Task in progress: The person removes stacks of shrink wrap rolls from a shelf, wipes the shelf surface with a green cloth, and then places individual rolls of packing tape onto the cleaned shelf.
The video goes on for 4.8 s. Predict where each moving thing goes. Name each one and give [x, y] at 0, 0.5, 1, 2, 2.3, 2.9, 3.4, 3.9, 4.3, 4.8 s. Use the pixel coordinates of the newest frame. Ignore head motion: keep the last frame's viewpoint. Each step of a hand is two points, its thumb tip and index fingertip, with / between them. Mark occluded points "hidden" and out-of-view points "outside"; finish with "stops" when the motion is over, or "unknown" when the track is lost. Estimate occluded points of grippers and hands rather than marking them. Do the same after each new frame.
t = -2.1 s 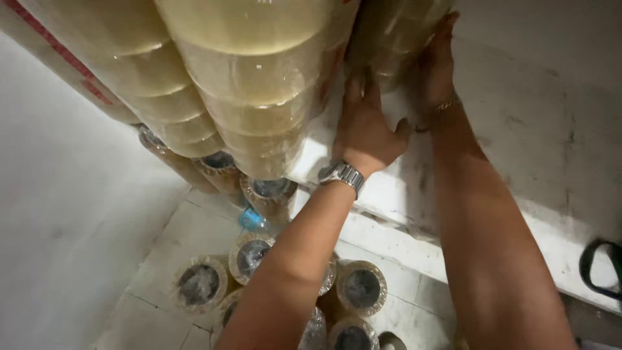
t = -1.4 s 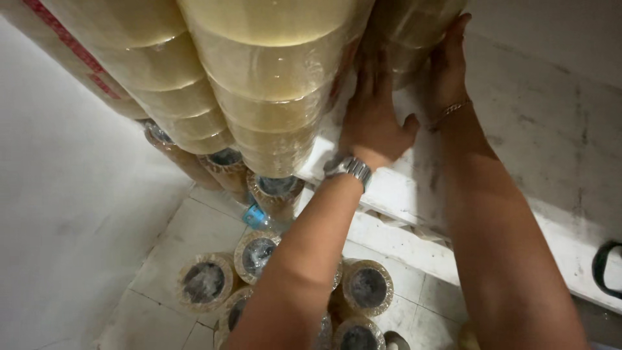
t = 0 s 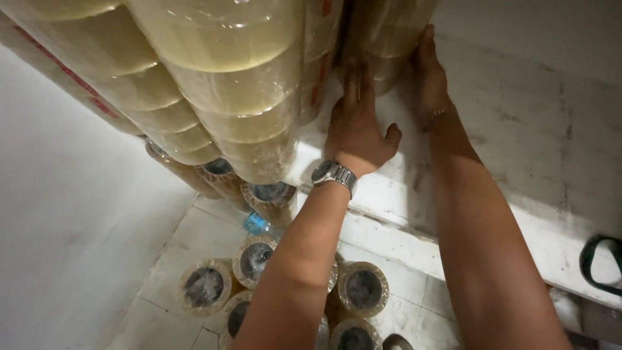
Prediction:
wrapped stack of clear tape rolls: [391, 39] [392, 48] [360, 242] [360, 242] [360, 242] [360, 242] [360, 242] [360, 242] [360, 242] hidden
wrapped stack of clear tape rolls: [355, 336] [355, 336] [355, 336] [351, 342] [353, 338] outside outside [488, 256] [492, 219] [403, 142]
left hand: [395, 132]/[366, 63] [392, 127]/[360, 56] [372, 214]/[367, 151] [353, 330]/[344, 281] [373, 330]/[364, 279] [374, 330]/[365, 280] [361, 316]/[357, 268] [397, 328]/[349, 244] [446, 280]/[366, 206] [368, 204]/[331, 138]
right hand: [429, 28]/[396, 16] [451, 38]/[458, 18] [402, 278]/[410, 214] outside/[377, 337] outside/[377, 333] outside outside [504, 295]/outside [497, 241]/outside [368, 212]/[478, 144]

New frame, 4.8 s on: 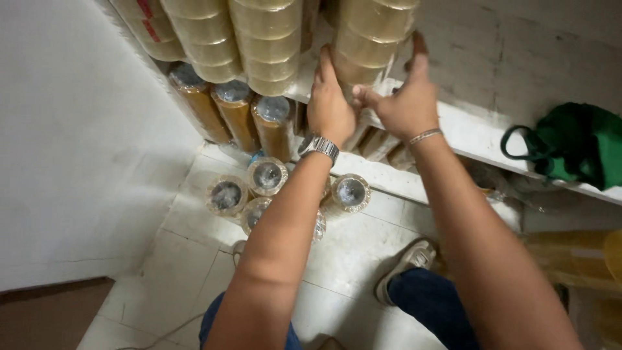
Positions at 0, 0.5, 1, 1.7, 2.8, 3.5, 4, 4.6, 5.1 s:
wrapped stack of clear tape rolls: [371, 41] [358, 26] [351, 19] stops
wrapped stack of clear tape rolls: [348, 194] [348, 194] [348, 194] [348, 194] [348, 194] [352, 196] [358, 204] [382, 154] [385, 39]
left hand: [351, 98]/[324, 45] [334, 69]/[321, 38] [328, 48]/[313, 15] [341, 55]/[316, 21] [355, 142]/[331, 113] [359, 137]/[341, 113] [348, 130]/[330, 110] [337, 120]/[325, 105] [350, 130]/[315, 82]
right hand: [350, 88]/[417, 36] [347, 61]/[402, 13] [344, 42]/outside [347, 48]/[388, 6] [349, 223]/[380, 185] [333, 211]/[366, 183] [343, 214]/[379, 187] [376, 188]/[428, 129] [356, 61]/outside

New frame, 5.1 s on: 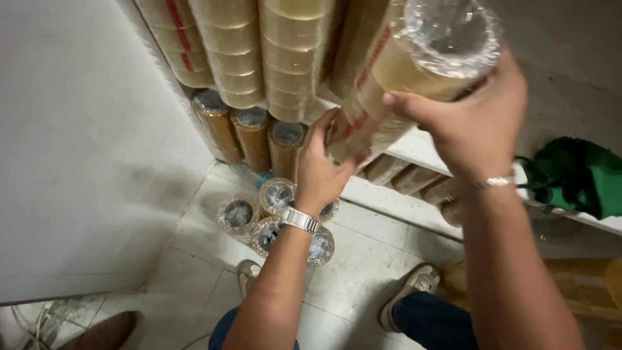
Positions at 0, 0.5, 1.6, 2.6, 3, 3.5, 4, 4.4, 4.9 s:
wrapped stack of clear tape rolls: [403, 78] [366, 64] [358, 64] [360, 71] [359, 64] [364, 62] [362, 68] stops
wrapped stack of clear tape rolls: [321, 246] [321, 246] [321, 246] [321, 246] [319, 245] [320, 251] [387, 249] [504, 142] [457, 84]
left hand: [366, 153]/[335, 110] [352, 134]/[316, 100] [361, 143]/[320, 94] stops
right hand: [380, 96]/[447, 33] [349, 63]/[405, 43] [343, 43]/[402, 12] [316, 273]/[352, 230] [298, 267]/[328, 227] [302, 270]/[330, 236] [367, 268]/[396, 246] [484, 166]/[568, 143] [445, 77]/[515, 51]

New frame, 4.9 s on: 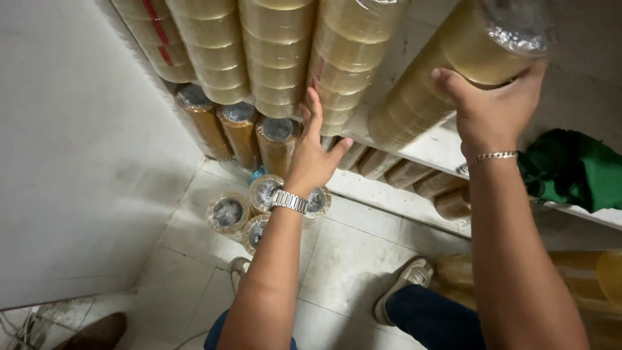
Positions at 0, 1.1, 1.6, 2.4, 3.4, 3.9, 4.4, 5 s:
wrapped stack of clear tape rolls: [449, 78] [447, 60] [433, 35] [435, 9] [445, 20] stops
wrapped stack of clear tape rolls: [318, 202] [318, 202] [318, 202] [318, 202] [317, 195] [338, 212] [467, 174] [519, 51]
left hand: [353, 138]/[307, 88] [375, 148]/[374, 123] [364, 162]/[368, 136] [365, 167]/[369, 135] [312, 217]/[321, 179] [335, 237]/[339, 190] [473, 213]/[445, 115] [525, 81]/outside
right hand: [437, 70]/[510, 43] [381, 112]/[456, 89] [459, 50]/[424, 63] [406, 39]/[464, 18] [456, 204]/[483, 175] [434, 213]/[440, 193] [448, 208]/[452, 199] [453, 207]/[455, 199]

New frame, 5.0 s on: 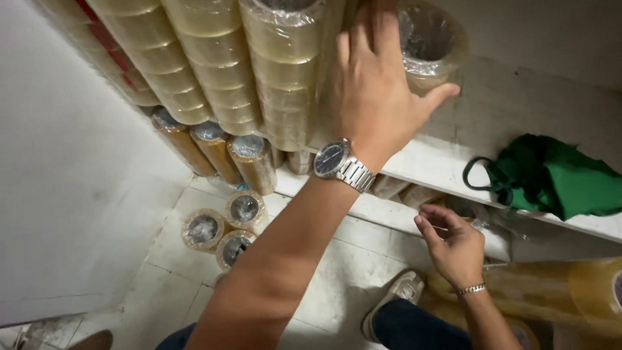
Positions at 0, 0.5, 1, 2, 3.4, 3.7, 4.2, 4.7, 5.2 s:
wrapped stack of clear tape rolls: [413, 68] [394, 89] [386, 61] [380, 52] [379, 45] [379, 39] [349, 67] stops
left hand: [457, 93]/[384, 18] [389, 157]/[335, 125] [383, 120]/[335, 99] [389, 77]/[345, 50] [377, 65]/[375, 62] [376, 62]/[364, 61] [332, 158]/[319, 136] [258, 195]/[248, 178] [260, 219]/[242, 191]
right hand: [418, 219]/[421, 211] [411, 224]/[417, 205] [418, 226]/[422, 210] [421, 229]/[426, 214] [428, 233]/[432, 219] [424, 230]/[428, 217] [397, 241]/[399, 221] [297, 238]/[300, 206] [276, 239]/[287, 209]

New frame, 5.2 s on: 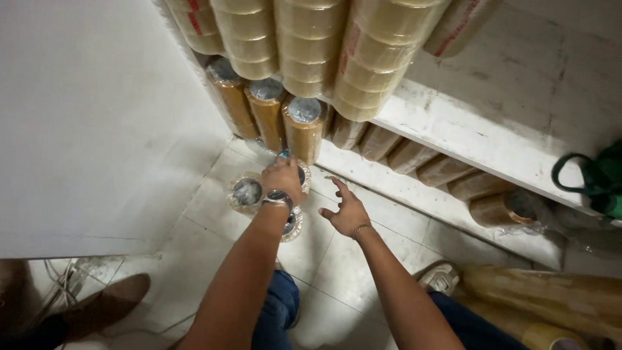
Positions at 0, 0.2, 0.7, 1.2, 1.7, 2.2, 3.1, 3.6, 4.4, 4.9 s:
wrapped stack of clear tape rolls: [296, 177] [303, 175] [370, 179] [544, 98] [559, 46] [524, 46] [496, 27] [494, 30] [498, 24] [477, 44]
left hand: [306, 190]/[290, 157] [314, 194]/[299, 160] [390, 216]/[375, 139] [600, 170]/[493, 7] [573, 86]/outside [507, 88]/[475, 3] [452, 60]/[447, 49] [471, 46]/[472, 1] [510, 55]/[467, 29] [379, 157]/[372, 127]
right hand: [320, 212]/[334, 182] [326, 211]/[343, 180] [321, 224]/[373, 164] [432, 163]/[492, 131] [546, 77]/[545, 83] [450, 116]/[513, 92] [494, 51]/[474, 59] [509, 42]/[479, 49] [515, 40]/[466, 58] [436, 73]/[512, 40]

